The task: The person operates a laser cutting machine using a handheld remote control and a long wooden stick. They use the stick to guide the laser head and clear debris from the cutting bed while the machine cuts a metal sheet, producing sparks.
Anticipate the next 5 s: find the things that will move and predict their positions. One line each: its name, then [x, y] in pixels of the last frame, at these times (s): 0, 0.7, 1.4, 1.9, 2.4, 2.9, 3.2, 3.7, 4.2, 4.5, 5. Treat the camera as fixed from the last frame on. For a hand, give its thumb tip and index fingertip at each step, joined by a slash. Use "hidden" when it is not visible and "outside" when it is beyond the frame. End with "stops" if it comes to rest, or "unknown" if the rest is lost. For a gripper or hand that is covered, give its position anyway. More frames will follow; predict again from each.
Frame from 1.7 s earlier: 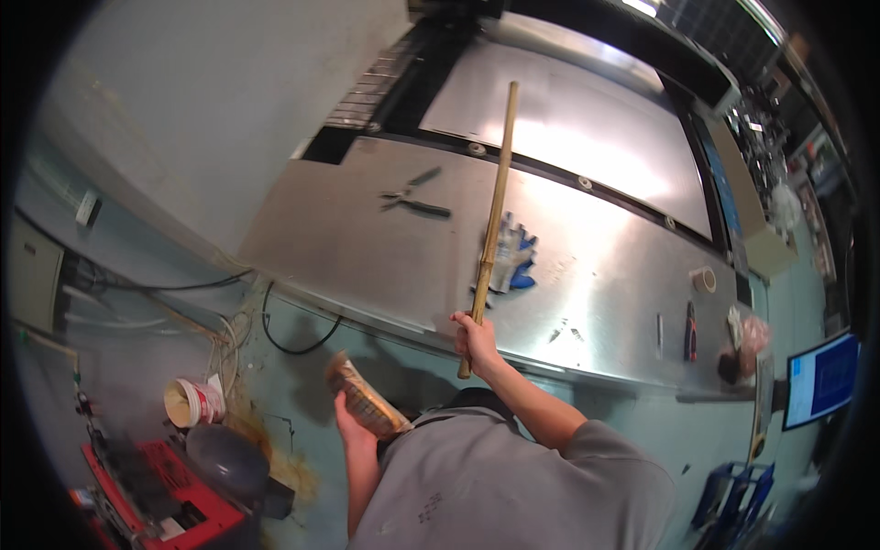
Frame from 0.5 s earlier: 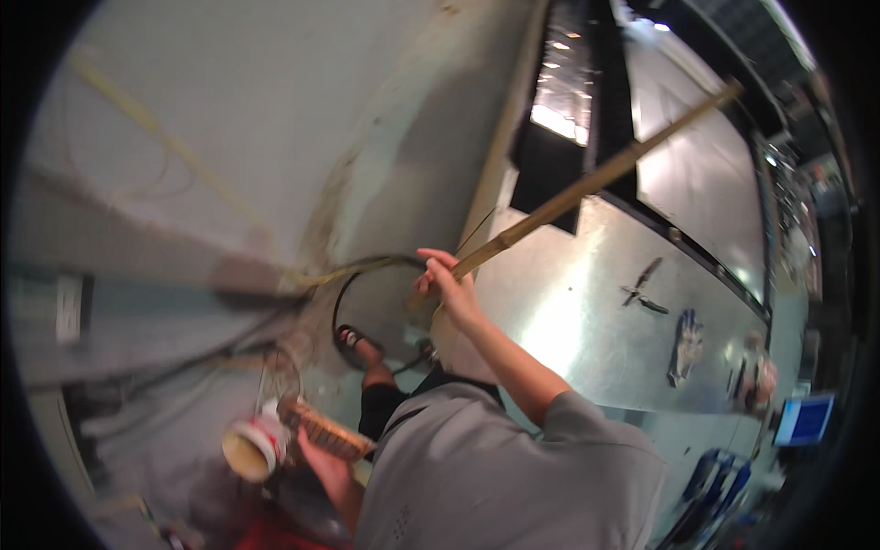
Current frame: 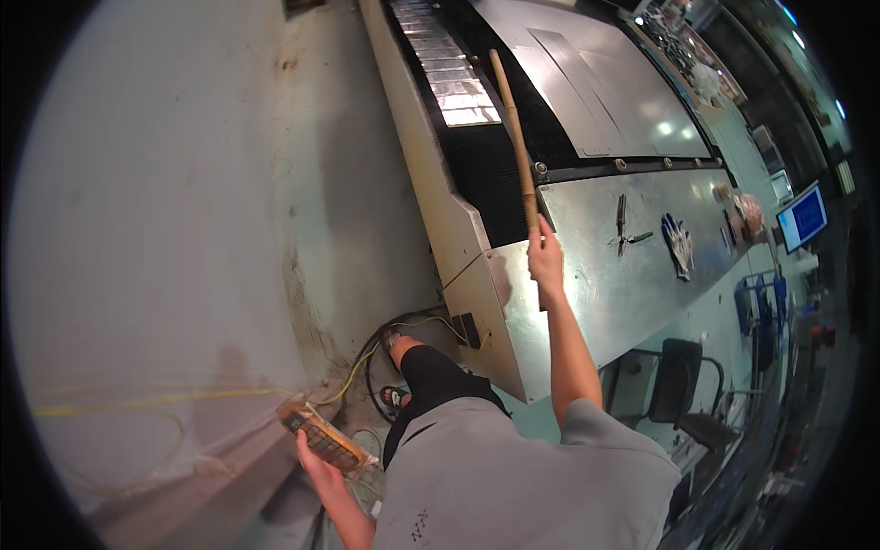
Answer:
long bamboo stick: [525, 176] [542, 109] [519, 106] [497, 104] [512, 89] [532, 91] [518, 99] [495, 94] stops
plastic-wrapped yellow remote control: [325, 439] [293, 229] [282, 148] [281, 111] [301, 108] [324, 102] [329, 103] [314, 104] [295, 112] [300, 107] [304, 100]
left hand: [295, 431]/[305, 421] [275, 210]/[287, 215] [273, 133]/[284, 138] [278, 96]/[286, 103] [303, 93]/[311, 102] [325, 87]/[333, 96] [333, 88]/[341, 98] [317, 90]/[325, 99] [297, 97]/[305, 105] [300, 93]/[311, 100] [304, 84]/[315, 95]
right hand: [533, 227]/[539, 216] [549, 137]/[557, 138] [508, 138]/[521, 145] [475, 126]/[490, 136] [496, 105]/[513, 108] [520, 111]/[534, 114] [496, 129]/[511, 132] [473, 119]/[492, 120] stops

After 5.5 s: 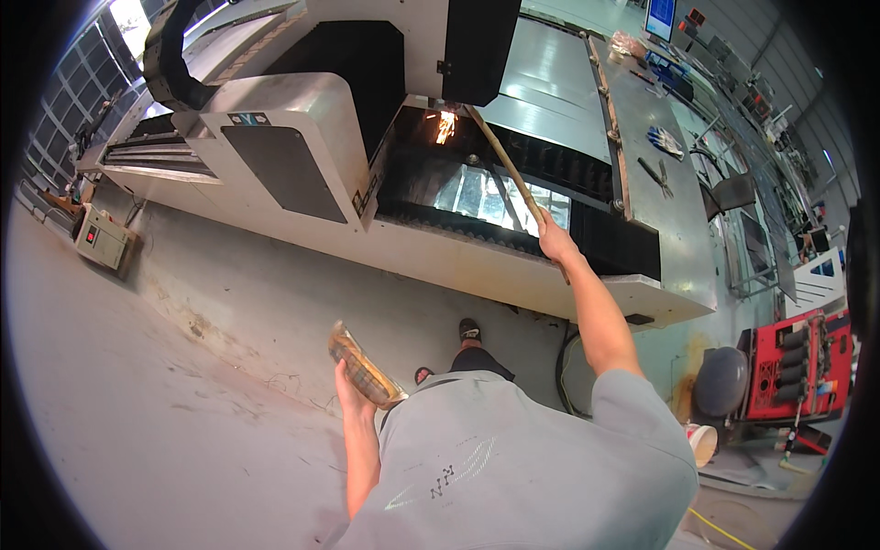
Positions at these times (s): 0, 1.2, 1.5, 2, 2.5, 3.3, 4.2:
plastic-wrapped yellow remote control: [364, 368] [373, 366] [376, 364] [379, 359] [384, 321] [438, 281] [454, 279]
left hand: [341, 360]/[356, 351] [352, 356]/[367, 349] [355, 354]/[369, 347] [358, 350]/[371, 342] [368, 306]/[383, 300] [425, 262]/[438, 261] [440, 264]/[451, 264]
right hand: [539, 227]/[541, 208] [537, 224]/[537, 209] [533, 219]/[535, 204] [534, 220]/[536, 205] [531, 228]/[534, 213] [542, 231]/[542, 215] [555, 220]/[552, 208]

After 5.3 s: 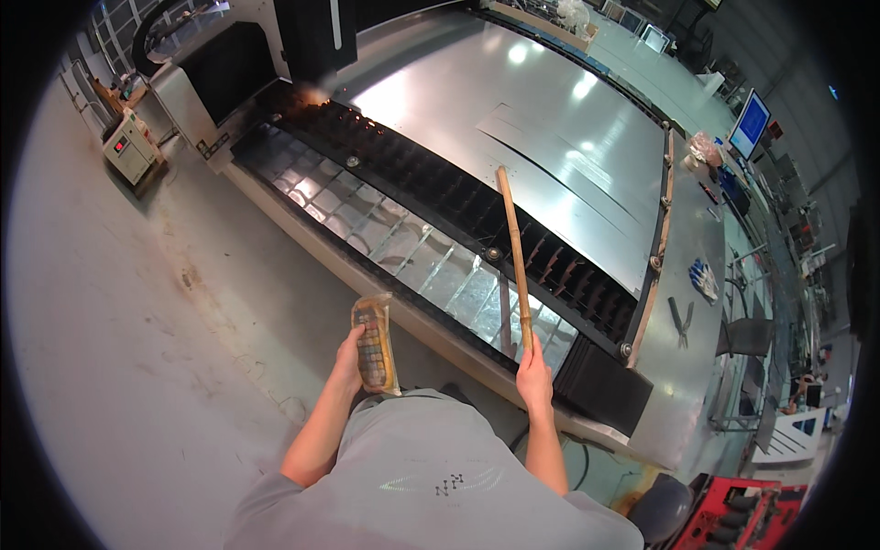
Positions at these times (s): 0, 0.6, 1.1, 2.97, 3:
long bamboo stick: [521, 279] [521, 277] [529, 278] [540, 272] [540, 273]
plastic-wrapped yellow remote control: [374, 346] [360, 352] [376, 350] [445, 389] [445, 388]
left hand: [360, 327]/[373, 328] [349, 330]/[364, 332] [367, 329]/[381, 331] [431, 374]/[441, 371] [431, 374]/[441, 371]
right hand: [527, 350]/[536, 332] [527, 348]/[536, 329] [538, 344]/[547, 324] [556, 332]/[558, 314] [556, 332]/[558, 314]

